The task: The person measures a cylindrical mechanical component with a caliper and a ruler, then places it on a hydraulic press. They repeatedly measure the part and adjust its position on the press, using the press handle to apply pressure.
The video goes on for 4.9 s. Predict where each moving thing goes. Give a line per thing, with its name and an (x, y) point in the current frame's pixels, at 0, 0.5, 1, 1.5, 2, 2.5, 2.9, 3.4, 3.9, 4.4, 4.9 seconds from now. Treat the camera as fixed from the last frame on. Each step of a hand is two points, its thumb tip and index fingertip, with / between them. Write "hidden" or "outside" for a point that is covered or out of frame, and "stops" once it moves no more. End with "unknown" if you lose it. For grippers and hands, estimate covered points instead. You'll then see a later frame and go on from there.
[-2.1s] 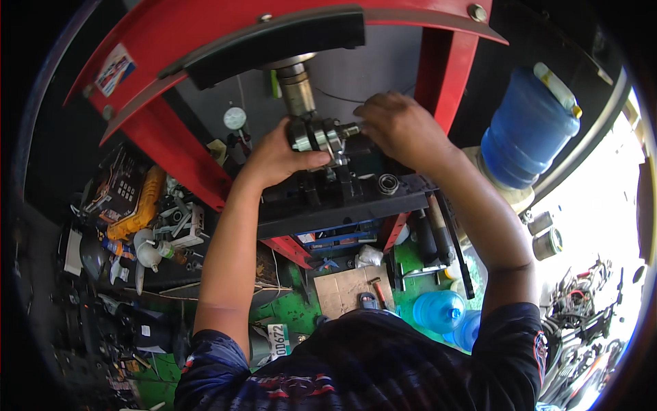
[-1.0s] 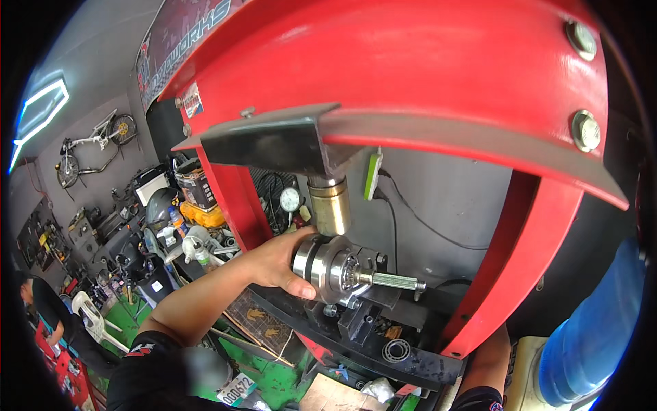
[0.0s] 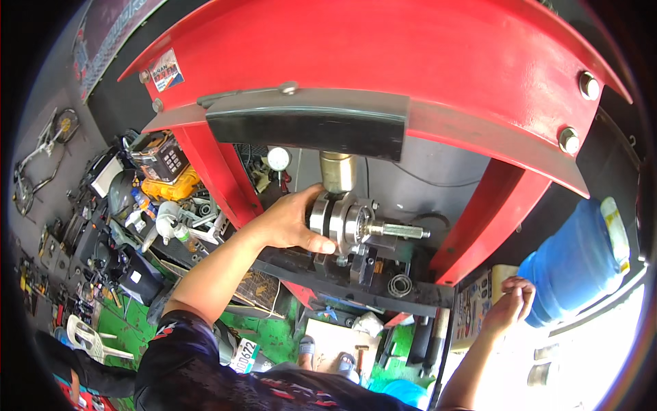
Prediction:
steel crankshaft assembly: (341, 223) (348, 223) (341, 223) (348, 230) (343, 245) (339, 263) (337, 270) (312, 287) (183, 315) (157, 337) (160, 334)
left hand: (331, 250)/(334, 195) (335, 248)/(353, 196) (329, 254)/(350, 207) (335, 259)/(356, 217) (339, 277)/(353, 233) (335, 295)/(352, 258) (333, 307)/(352, 258) (248, 321)/(272, 273) (164, 314)/(183, 294) (137, 337)/(149, 318) (141, 334)/(157, 318)
right hand: (512, 287)/(510, 282) (380, 226)/(378, 217) (373, 229)/(378, 213) (384, 230)/(383, 210) (390, 244)/(373, 226) (390, 266)/(368, 248) (389, 275)/(364, 256) (359, 294)/(338, 265) (190, 312)/(191, 295) (210, 227)/(208, 214) (214, 230)/(216, 216)

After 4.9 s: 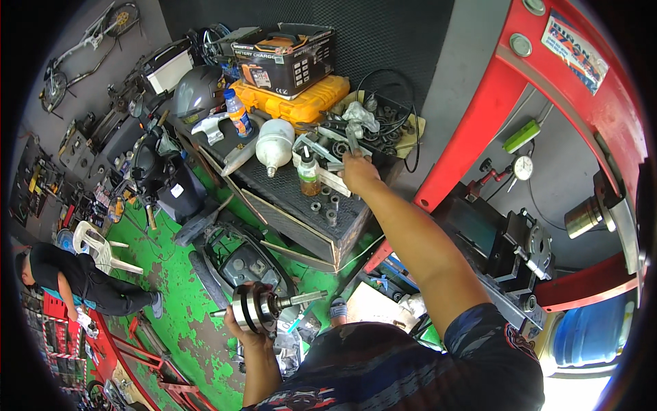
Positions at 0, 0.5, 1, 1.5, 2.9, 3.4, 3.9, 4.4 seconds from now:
steel crankshaft assembly: (256, 307) (313, 280) (364, 285) (367, 288) (359, 284) (334, 299) (306, 334) (323, 341)
metal L-shaped try square ruler: (352, 142) (334, 217) (370, 247) (368, 243) (358, 239) (319, 249) (275, 293) (291, 298)
left hand: (224, 307)/(250, 281) (280, 268)/(310, 254) (330, 263)/(371, 258) (335, 266)/(374, 259) (325, 264)/(361, 254) (289, 289)/(328, 265) (253, 334)/(290, 300) (271, 343)/(308, 307)
right hand: (343, 174)/(347, 158) (359, 204)/(360, 174) (392, 233)/(392, 204) (394, 231)/(390, 200) (381, 229)/(377, 199) (350, 239)/(340, 199) (305, 282)/(285, 226) (328, 287)/(308, 233)

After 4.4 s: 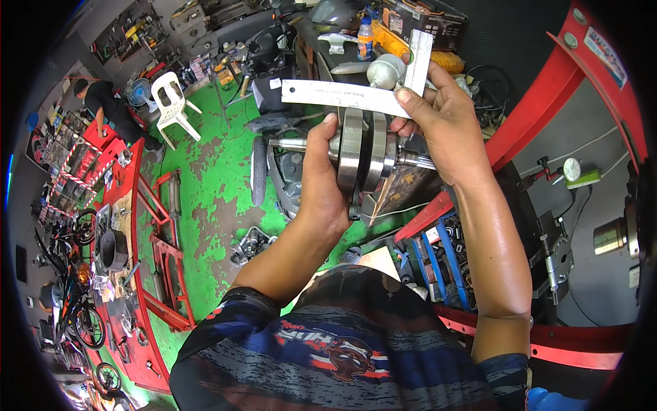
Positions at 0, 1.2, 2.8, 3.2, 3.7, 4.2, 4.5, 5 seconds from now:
steel crankshaft assembly: (362, 151) (370, 138) (333, 142) (367, 115) (495, 189) (556, 271) (559, 273) (565, 261)
metal L-shaped try square ruler: (364, 98) (375, 91) (446, 94) hidden hidden hidden hidden hidden
left hand: (328, 113)/(369, 117) (341, 100)/(378, 108) (307, 121)/(334, 121) (343, 94)/(375, 98) (489, 150)/(512, 171) (558, 234)/(567, 270) (563, 239)/(566, 280) (555, 267)/(541, 273)
right hand: (398, 90)/(400, 65) (405, 86)/(407, 66) (447, 105)/(447, 99) (450, 85)/(450, 78) (508, 239)/(522, 229) (561, 310)/(570, 302) (566, 309)/(574, 302) (572, 293)/(579, 290)

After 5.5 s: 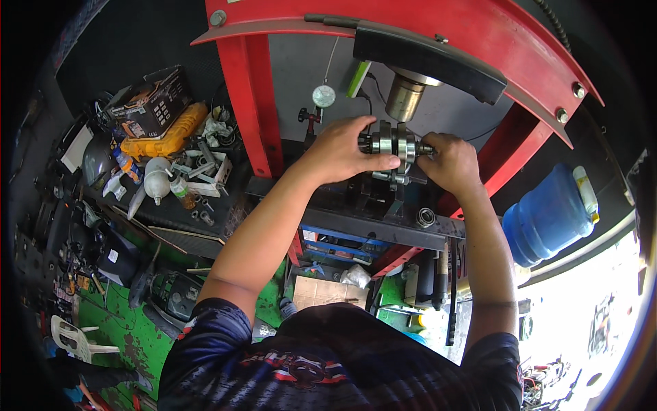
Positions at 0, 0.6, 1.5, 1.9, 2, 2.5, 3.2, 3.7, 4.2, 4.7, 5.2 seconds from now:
steel crankshaft assembly: (391, 147) (392, 142) (390, 135) (388, 135) (389, 135) (387, 132) (386, 131) (388, 132) (376, 131) stops
left hand: (396, 167)/(372, 127) (397, 165)/(383, 135) (394, 153)/(378, 111) (392, 156)/(375, 110) (393, 157)/(375, 110) (392, 155)/(372, 109) (389, 152)/(370, 109) (390, 153)/(371, 107) (382, 151)/(369, 108) (382, 156)/(361, 110) (389, 155)/(368, 108)
right hand: (426, 156)/(428, 146) (421, 153)/(422, 140) (420, 144)/(419, 131) (420, 144)/(419, 132) (420, 145)/(419, 132) (419, 141)/(418, 129) (418, 138)/(416, 127) (434, 143)/(437, 123) (508, 209)/(506, 206) (456, 196)/(456, 202) (454, 195)/(454, 201)

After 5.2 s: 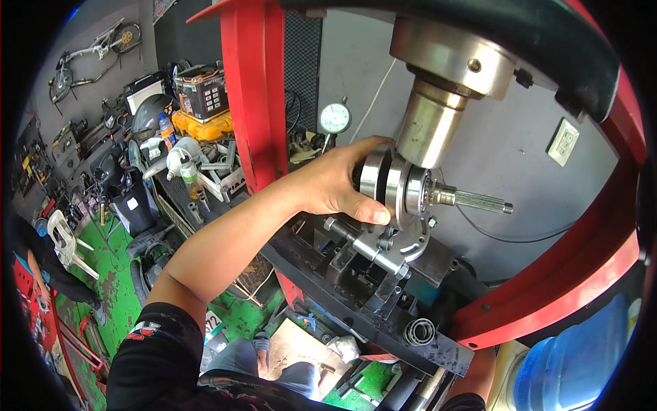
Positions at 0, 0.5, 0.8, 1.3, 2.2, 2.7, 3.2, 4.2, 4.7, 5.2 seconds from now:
steel crankshaft assembly: (394, 185) (394, 185) (396, 187) (394, 187) (400, 190) (405, 192) (405, 195) (405, 190) (410, 195) (410, 194)
left hand: (386, 222)/(395, 152) (387, 217)/(398, 153) (389, 218)/(398, 153) (390, 216)/(400, 154) (392, 223)/(399, 153) (393, 226)/(405, 158) (397, 227)/(404, 157) stops
right hand: (487, 302)/(484, 309) (484, 301)/(481, 308) (483, 301)/(480, 308) (482, 300)/(480, 307) (484, 386)/(489, 387) (386, 280)/(433, 220) (396, 281)/(431, 224) outside/(462, 409) outside (524, 396)/(509, 400)

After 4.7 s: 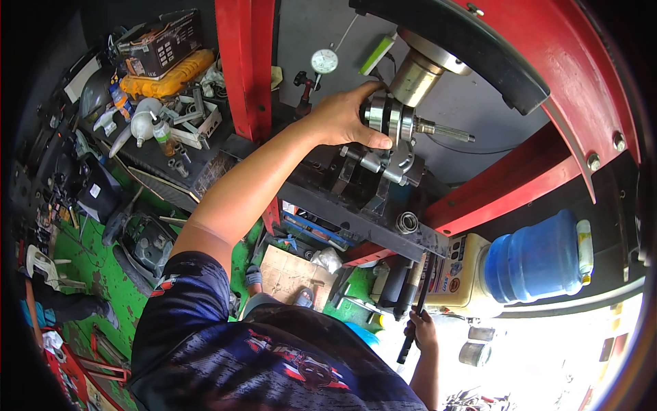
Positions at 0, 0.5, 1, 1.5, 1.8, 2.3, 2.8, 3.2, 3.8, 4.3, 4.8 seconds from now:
black press pump handle: (417, 313) (484, 290) (512, 276) (459, 301) (464, 303) (491, 286) (473, 300) (424, 315) (436, 313) (507, 276) (465, 303)
left hand: (387, 147)/(380, 89) (388, 148)/(384, 91) (388, 147)/(379, 90) (387, 146)/(378, 87) (388, 146)/(379, 87) (388, 147)/(377, 88) (387, 147)/(379, 88) (390, 147)/(380, 88) (393, 132)/(375, 98) (397, 120)/(378, 121) (397, 117)/(375, 123)
right hand: (414, 312)/(414, 309) (496, 278)/(485, 280) (527, 268)/(499, 269) (489, 281)/(456, 295) (491, 276)/(458, 293) (511, 269)/(481, 277) (501, 275)/(471, 285) (453, 291)/(427, 306) (460, 286)/(436, 302) (516, 263)/(492, 268) (484, 281)/(459, 294)

